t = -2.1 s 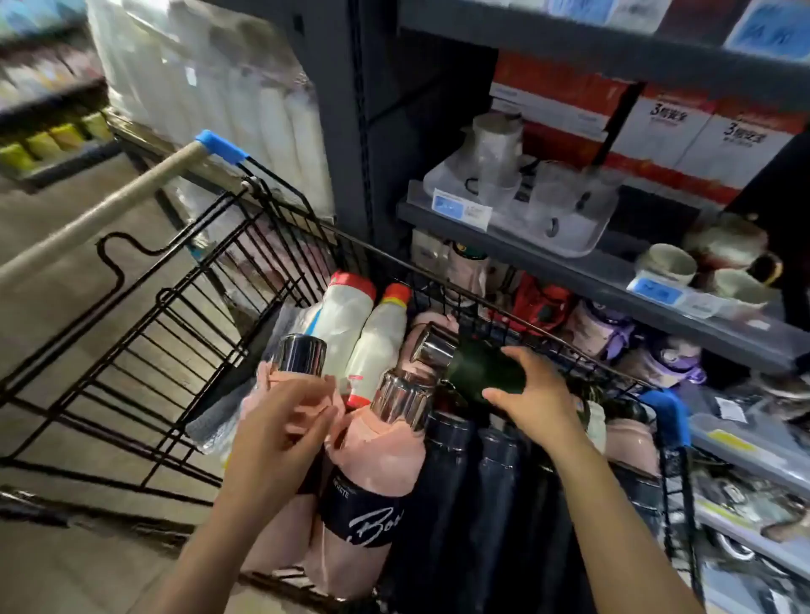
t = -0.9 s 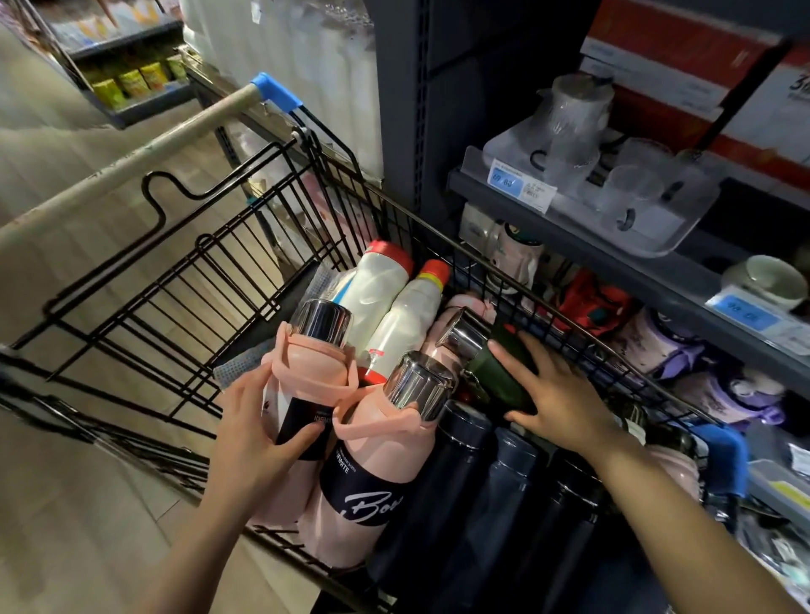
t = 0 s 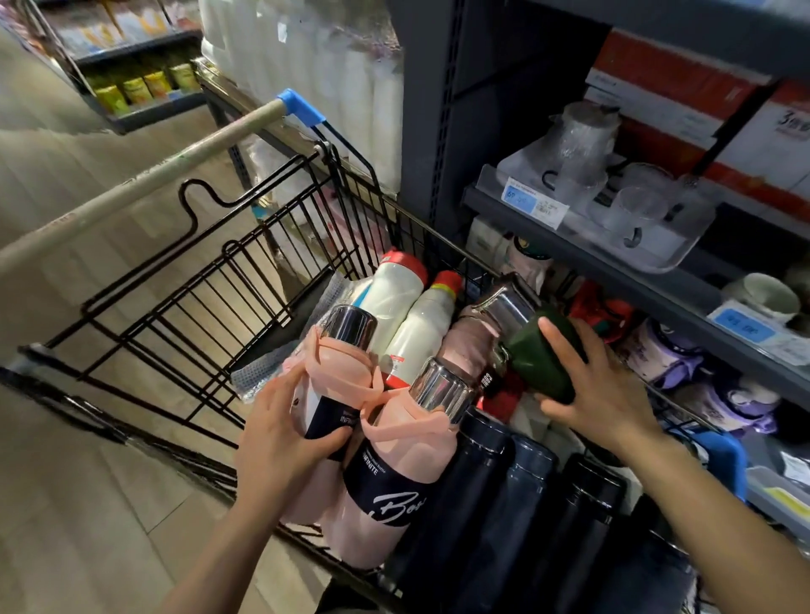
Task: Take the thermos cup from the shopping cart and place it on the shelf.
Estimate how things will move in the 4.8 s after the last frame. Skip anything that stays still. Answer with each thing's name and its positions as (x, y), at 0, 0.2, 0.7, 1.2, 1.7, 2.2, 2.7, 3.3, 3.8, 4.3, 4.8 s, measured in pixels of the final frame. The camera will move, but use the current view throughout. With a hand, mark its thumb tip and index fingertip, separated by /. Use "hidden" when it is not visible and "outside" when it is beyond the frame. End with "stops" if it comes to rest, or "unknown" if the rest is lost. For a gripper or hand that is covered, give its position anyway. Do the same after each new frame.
green thermos with steel cap: (547, 357) (553, 352) (603, 356) (648, 381) hidden hidden hidden hidden hidden hidden hidden
pink thermos with handle: (327, 411) (324, 414) (310, 411) (306, 328) (800, 518) hidden hidden hidden hidden hidden hidden
left hand: (354, 428)/(306, 362) (349, 427)/(303, 356) (355, 449)/(284, 352) (351, 396)/(290, 282) (677, 526)/(707, 341) unknown
right hand: (535, 398)/(552, 319) (528, 403)/(549, 309) (564, 394)/(615, 297) (574, 416)/(708, 316) unknown

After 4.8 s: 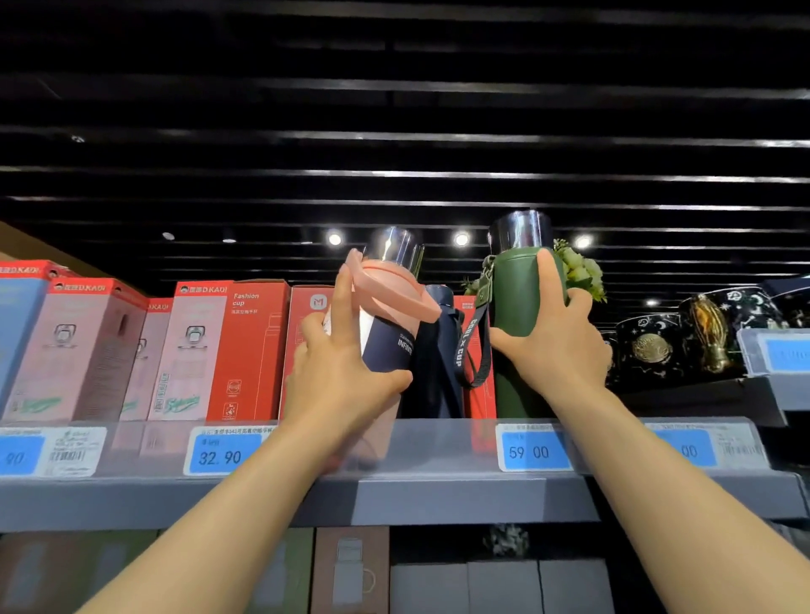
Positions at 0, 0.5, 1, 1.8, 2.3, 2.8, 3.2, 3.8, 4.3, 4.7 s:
green thermos with steel cap: (526, 323) (586, 322) (579, 324) (603, 330) (603, 330) (603, 330) (603, 330) hidden hidden hidden
pink thermos with handle: (377, 344) (376, 333) (368, 331) (461, 324) (470, 344) (475, 355) (488, 354) (99, 527) hidden hidden
left hand: (409, 371)/(345, 254) (408, 361)/(340, 247) (406, 358)/(333, 250) (499, 342)/(409, 243) (487, 383)/(428, 260) (493, 400)/(431, 287) (470, 358)/(452, 295) unknown
right hand: (488, 325)/(547, 251) (538, 332)/(599, 253) (555, 348)/(608, 269) (479, 277)/(506, 203) (459, 344)/(466, 260) (479, 368)/(473, 295) (485, 363)/(503, 286) outside unknown

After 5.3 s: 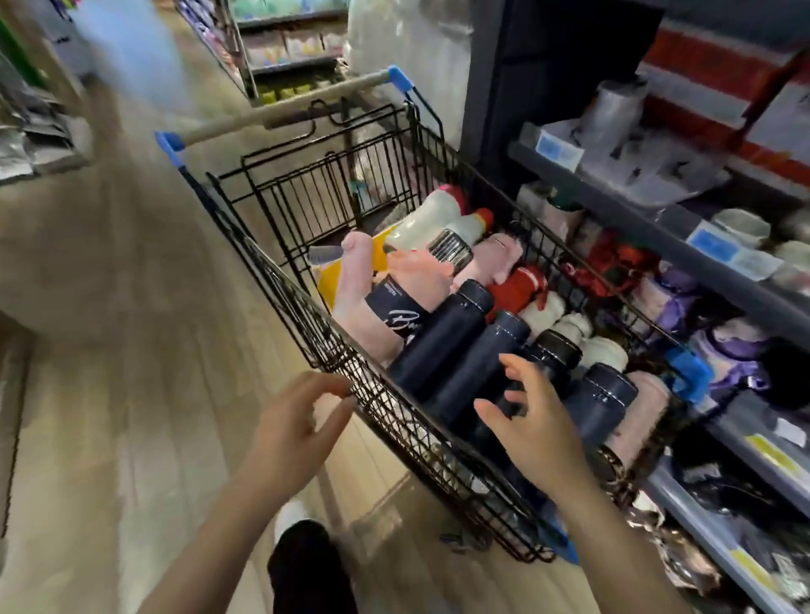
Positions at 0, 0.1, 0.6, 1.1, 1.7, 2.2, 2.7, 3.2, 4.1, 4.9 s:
pink thermos with handle: (399, 301) (399, 301) (398, 290) (405, 292) (415, 273) (579, 360) (673, 414) (663, 400) hidden hidden
navy thermos: (440, 335) (440, 335) (440, 335) (440, 335) (440, 335) (440, 335) (443, 344) (443, 316) outside hidden
left hand: (356, 400)/(357, 393) (338, 344)/(339, 338) (308, 269)/(323, 255) (307, 272)/(322, 262) (305, 270)/(320, 253) (449, 342)/(449, 291) (452, 363)/(450, 294) (455, 341)/(447, 273) unknown
right hand: (480, 401)/(496, 357) (456, 374)/(484, 332) (360, 277)/(427, 263) (362, 280)/(429, 272) (374, 260)/(454, 254) (524, 338)/(656, 332) (609, 392)/(766, 393) (601, 387)/(756, 369) unknown

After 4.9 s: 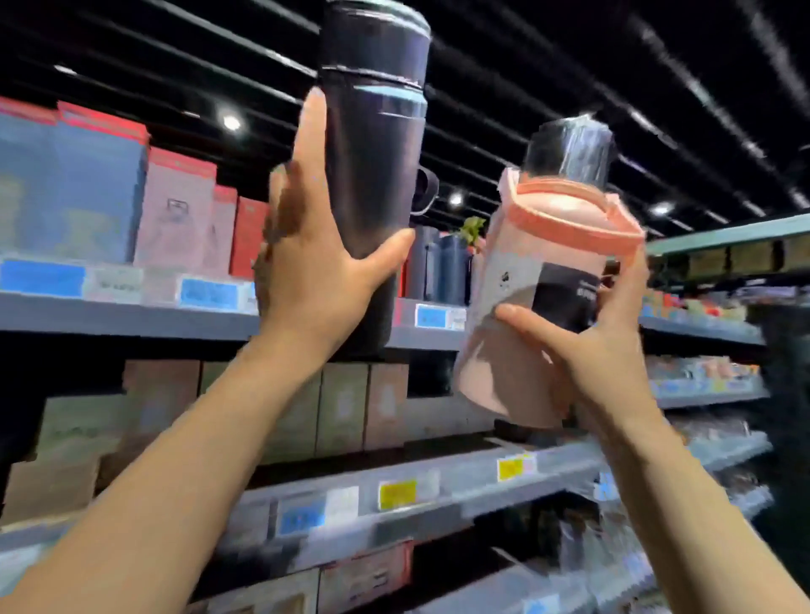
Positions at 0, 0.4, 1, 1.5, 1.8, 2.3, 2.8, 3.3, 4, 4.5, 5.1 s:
pink thermos with handle: (544, 281) (553, 214) (495, 260) (478, 272) (471, 275) (478, 278) (480, 277) (490, 279) (490, 279) hidden hidden
navy thermos: (367, 177) (453, 192) (431, 249) (411, 252) (413, 256) (420, 259) (430, 262) (429, 260) (429, 260) hidden hidden
left hand: (406, 232)/(308, 93) (465, 217)/(438, 139) (437, 264)/(417, 206) (423, 264)/(391, 204) (428, 271)/(392, 213) (434, 281)/(402, 212) (449, 290)/(410, 223) (439, 271)/(423, 218) (410, 318)/(388, 313) unknown
right hand: (498, 307)/(623, 216) (512, 221)/(595, 168) (456, 274)/(506, 220) (450, 283)/(481, 228) (448, 289)/(482, 244) (455, 291)/(489, 246) (452, 287)/(497, 241) (468, 283)/(508, 245) (419, 351)/(398, 317) unknown

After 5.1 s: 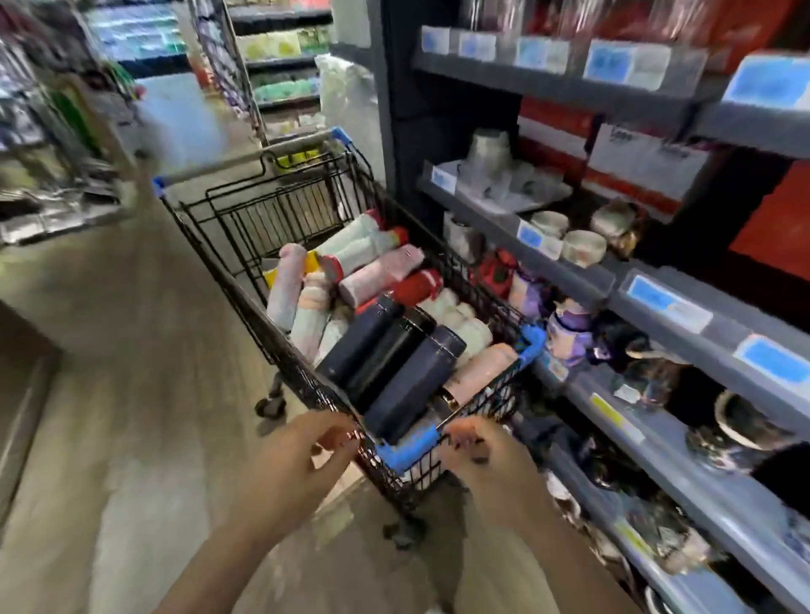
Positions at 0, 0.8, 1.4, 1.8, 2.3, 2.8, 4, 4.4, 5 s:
navy thermos: (359, 339) (359, 339) (363, 336) (360, 333) (355, 284) (386, 259) hidden hidden hidden
navy thermos: (415, 384) (415, 384) (413, 380) (413, 381) (415, 340) (453, 322) hidden hidden hidden
left hand: (360, 442)/(362, 439) (359, 328)/(362, 312) (361, 356)/(370, 299) (359, 352)/(364, 295) (357, 314)/(350, 243) (390, 306)/(383, 208) unknown
right hand: (437, 451)/(440, 437) (412, 374)/(448, 344) (380, 369)/(443, 359) (385, 371)/(445, 361) (382, 339)/(440, 314) (399, 329)/(485, 301) unknown

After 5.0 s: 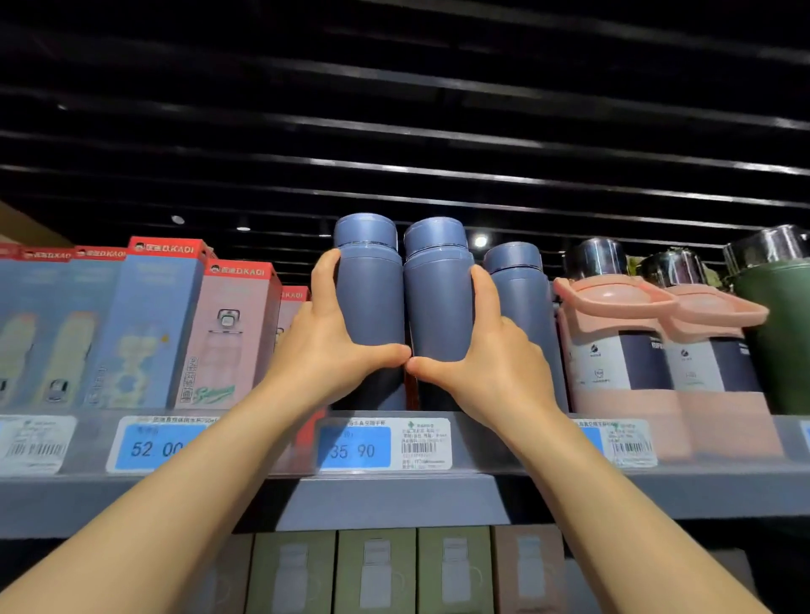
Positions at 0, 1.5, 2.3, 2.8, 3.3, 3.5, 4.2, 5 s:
navy thermos: (370, 319) (390, 321) (390, 321) hidden hidden hidden hidden hidden
navy thermos: (440, 319) (462, 318) (462, 318) hidden hidden hidden hidden hidden
left hand: (407, 351)/(342, 246) (423, 355)/(384, 271) unknown
right hand: (404, 356)/(477, 260) (435, 346)/(485, 292) unknown

